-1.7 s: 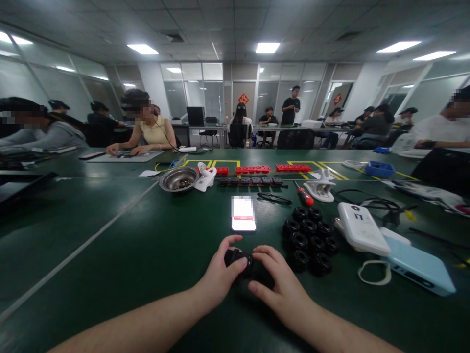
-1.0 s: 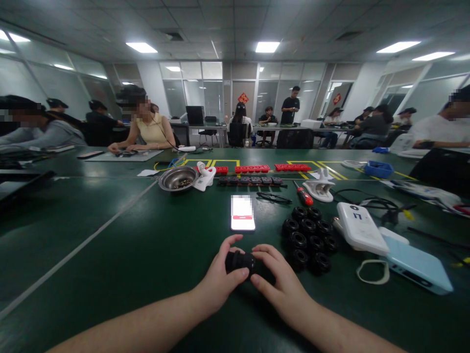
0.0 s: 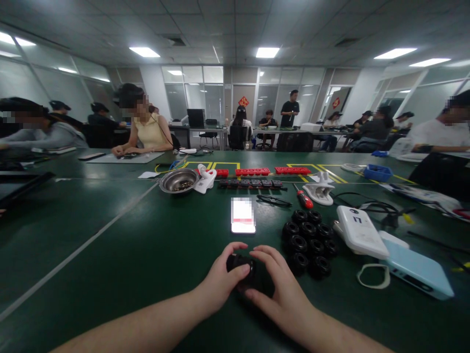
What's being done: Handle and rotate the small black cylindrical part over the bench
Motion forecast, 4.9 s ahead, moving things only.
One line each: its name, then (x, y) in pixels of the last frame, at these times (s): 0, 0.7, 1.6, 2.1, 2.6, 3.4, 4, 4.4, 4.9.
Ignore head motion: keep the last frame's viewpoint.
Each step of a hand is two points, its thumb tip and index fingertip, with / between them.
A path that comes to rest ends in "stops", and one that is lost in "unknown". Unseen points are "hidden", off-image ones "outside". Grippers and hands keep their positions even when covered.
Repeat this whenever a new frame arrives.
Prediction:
left hand: (250, 266)/(247, 250) (245, 261)/(242, 245) (248, 264)/(244, 245) (248, 268)/(245, 244) (252, 271)/(246, 245) (251, 287)/(246, 242) (250, 268)/(245, 246) (249, 259)/(246, 248) (249, 267)/(244, 244)
right hand: (253, 287)/(250, 257) (252, 280)/(250, 255) (253, 282)/(248, 258) (250, 285)/(248, 262) (249, 287)/(250, 261) (253, 275)/(253, 263) (254, 272)/(253, 262) (253, 281)/(250, 257) (253, 275)/(256, 267)

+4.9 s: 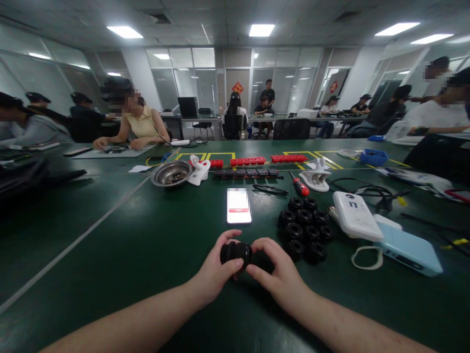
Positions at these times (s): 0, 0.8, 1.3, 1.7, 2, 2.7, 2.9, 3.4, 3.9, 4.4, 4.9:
left hand: (243, 257)/(239, 235) (242, 255)/(239, 234) (243, 262)/(237, 232) (241, 252)/(236, 239) (243, 260)/(240, 237) (242, 254)/(239, 236) (243, 250)/(240, 239) (241, 248)/(241, 240) (242, 254)/(241, 237) stops
right hand: (247, 265)/(251, 257) (247, 272)/(247, 252) (247, 271)/(248, 254) (248, 272)/(247, 247) (248, 272)/(248, 253) (250, 268)/(248, 250) (252, 269)/(247, 247) (250, 269)/(246, 249) (248, 270)/(245, 251) (247, 270)/(245, 251) (247, 274)/(246, 243)

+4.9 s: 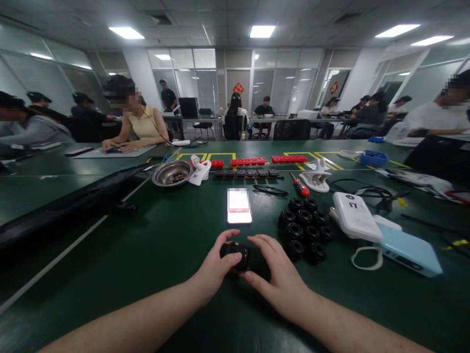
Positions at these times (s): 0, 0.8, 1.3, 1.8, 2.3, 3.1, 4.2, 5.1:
left hand: (242, 254)/(238, 234) (242, 255)/(240, 233) (243, 257)/(239, 232) (243, 250)/(243, 239) (245, 252)/(245, 244) (243, 253)/(242, 237) stops

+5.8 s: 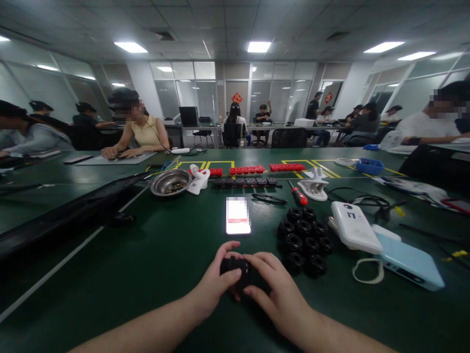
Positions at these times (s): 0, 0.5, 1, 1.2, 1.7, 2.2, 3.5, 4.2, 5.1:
right hand: (249, 286)/(241, 259) (244, 293)/(239, 261) (247, 289)/(241, 261) (250, 289)/(239, 263) (244, 292)/(242, 271) (243, 297)/(240, 264) (244, 294)/(240, 266) (249, 292)/(240, 263) (246, 290)/(243, 266)

